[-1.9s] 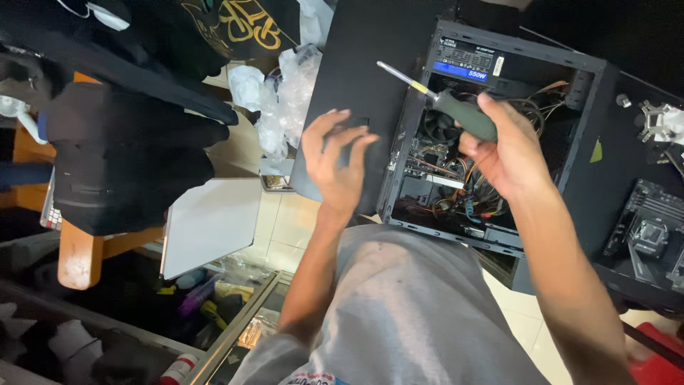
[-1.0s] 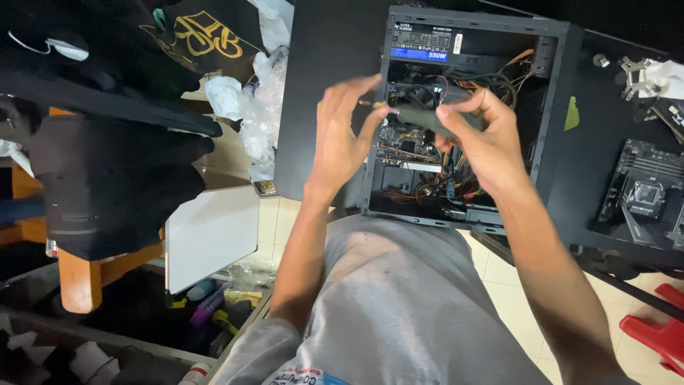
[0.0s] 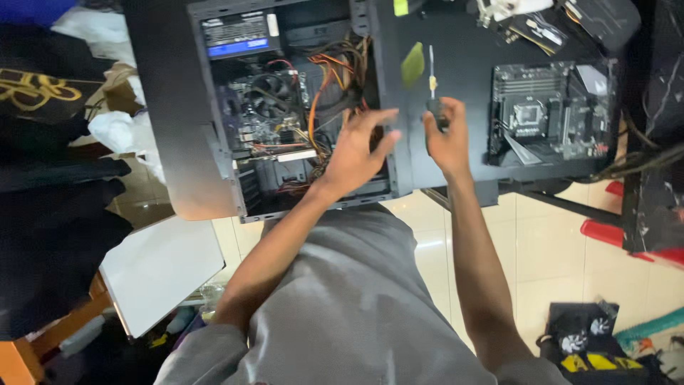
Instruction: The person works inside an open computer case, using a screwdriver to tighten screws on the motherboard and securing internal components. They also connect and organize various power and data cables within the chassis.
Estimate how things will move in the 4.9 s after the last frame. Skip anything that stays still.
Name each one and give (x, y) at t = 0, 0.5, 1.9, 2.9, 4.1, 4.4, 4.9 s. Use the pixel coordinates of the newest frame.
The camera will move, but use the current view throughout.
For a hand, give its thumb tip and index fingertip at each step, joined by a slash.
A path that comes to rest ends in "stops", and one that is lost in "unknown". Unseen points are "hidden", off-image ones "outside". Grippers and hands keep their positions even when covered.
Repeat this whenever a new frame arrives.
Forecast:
green-handled screwdriver: (435, 103) (412, 110) hidden hidden hidden hidden hidden
left hand: (398, 132)/(397, 107) (328, 106)/(331, 89) (234, 160)/(236, 156) (232, 162)/(235, 164) (279, 163)/(274, 153) (268, 154)/(267, 156) (264, 160)/(261, 149)
right hand: (429, 110)/(440, 98) (406, 121)/(419, 108) (257, 145)/(259, 146) (256, 150)/(260, 148) (295, 140)/(301, 140) (292, 139)/(298, 138) (301, 145)/(300, 141)

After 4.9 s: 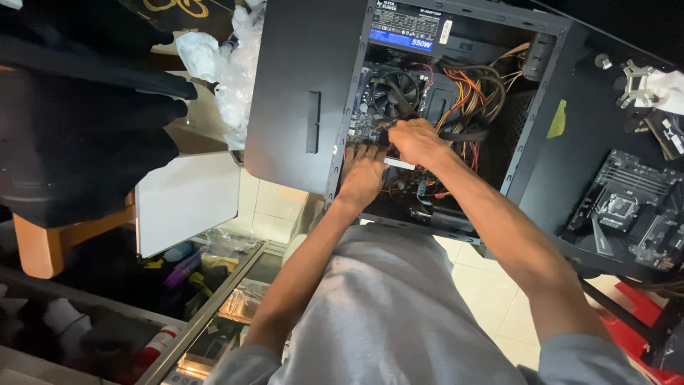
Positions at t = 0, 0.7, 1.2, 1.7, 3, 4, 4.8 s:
thin multicolored connector wires: (427, 188) (428, 168) (441, 199) (438, 188) stops
left hand: (389, 164)/(384, 150) (397, 167)/(383, 153) (423, 186)/(421, 164) (426, 185)/(414, 153) (390, 174)/(384, 153) stops
right hand: (402, 151)/(404, 148) (418, 147)/(421, 141) (448, 212)/(455, 220) (471, 197)/(463, 147) (412, 147)/(412, 152) stops

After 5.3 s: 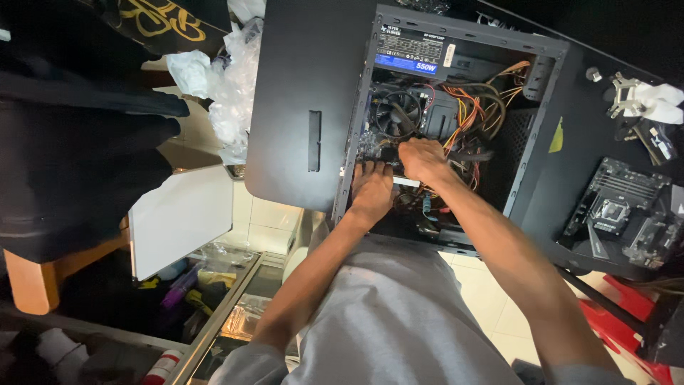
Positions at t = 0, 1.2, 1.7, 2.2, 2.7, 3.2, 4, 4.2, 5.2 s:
black sleeved power cable with blue connector: (468, 156) (444, 153) (448, 153) (476, 158) stops
left hand: (396, 192)/(388, 168) (418, 198)/(410, 176) (432, 193)/(424, 174) (452, 210)/(444, 180) (455, 221)/(443, 179) (434, 209)/(427, 208) (397, 191)/(393, 173) (402, 192)/(395, 170) (394, 194)/(393, 174)
right hand: (411, 167)/(409, 161) (440, 183)/(440, 187) (437, 193)/(431, 183) (418, 163)/(412, 162) (410, 161)/(411, 168) (411, 170)/(408, 168) (416, 173)/(416, 174) (413, 169)/(409, 167) (407, 167)/(409, 172)

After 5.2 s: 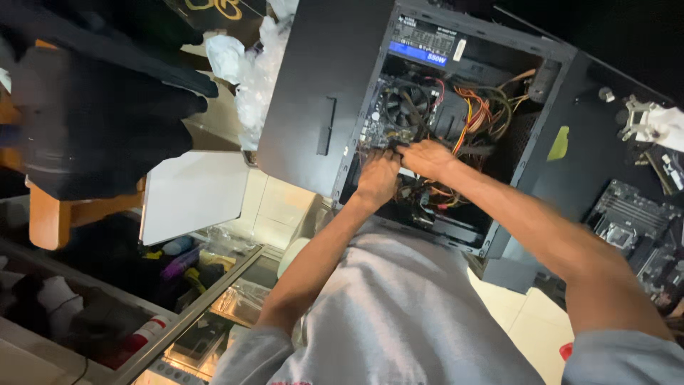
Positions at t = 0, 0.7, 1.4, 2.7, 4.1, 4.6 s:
left hand: (395, 180)/(396, 160) (394, 175)/(392, 161) (402, 183)/(397, 165) (409, 186)/(403, 163) (435, 192)/(439, 178) (419, 167)/(415, 161)
right hand: (411, 157)/(413, 163) (404, 153)/(409, 165) (434, 161)/(431, 166) (417, 156)/(423, 157) (431, 143)/(440, 135) (427, 138)/(439, 138)

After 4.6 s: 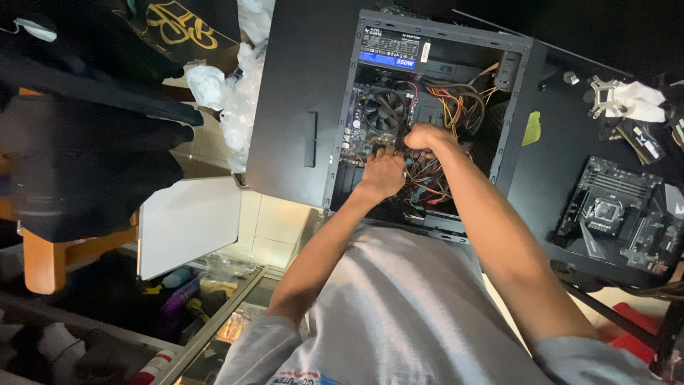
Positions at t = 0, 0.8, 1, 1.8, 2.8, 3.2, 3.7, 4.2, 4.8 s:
orange, yellow and red power cable bundle: (450, 109) (451, 110) (449, 110) (449, 111) (449, 104) (451, 109) (450, 107) (439, 100) (439, 100)
left hand: (403, 166)/(399, 161) (397, 143)/(384, 109) (401, 139)/(393, 108) (397, 138)/(397, 105) (396, 138)/(394, 106) (396, 138)/(395, 105) (394, 142)/(390, 126) (356, 131)/(335, 103) (354, 127)/(335, 90)
right hand: (407, 137)/(419, 136) (405, 151)/(409, 139) (405, 141)/(410, 142) (403, 141)/(419, 135) (405, 133)/(426, 129) (423, 146)/(428, 149) (412, 143)/(415, 144) (363, 109)/(364, 107) (370, 91)/(367, 93)

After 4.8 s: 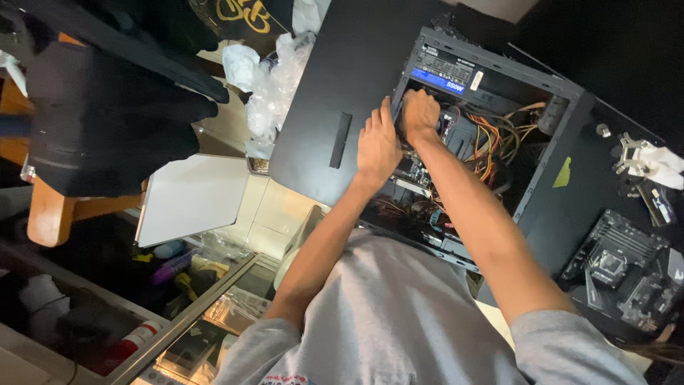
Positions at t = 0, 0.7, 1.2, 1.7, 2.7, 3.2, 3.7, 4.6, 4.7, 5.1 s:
black sleeved power cable with blue connector: hidden hidden hidden (467, 112) (474, 118) (470, 115) (477, 121) (503, 178) (502, 204) (476, 193)
left hand: (395, 140)/(386, 101) (394, 138)/(384, 100) (395, 138)/(385, 102) (395, 135)/(385, 102) (394, 136)/(385, 102) (395, 136)/(385, 101) (396, 137)/(387, 102) (493, 200)/(497, 199) (492, 215)/(480, 217) (507, 208)/(495, 186)
right hand: (413, 106)/(409, 108) (408, 104)/(407, 107) (407, 116)/(403, 108) (412, 118)/(414, 117) (409, 122)/(414, 122) (412, 121)/(416, 128) (416, 112)/(418, 113) (500, 180)/(495, 173) (495, 206)/(495, 205) (466, 226)/(469, 225)

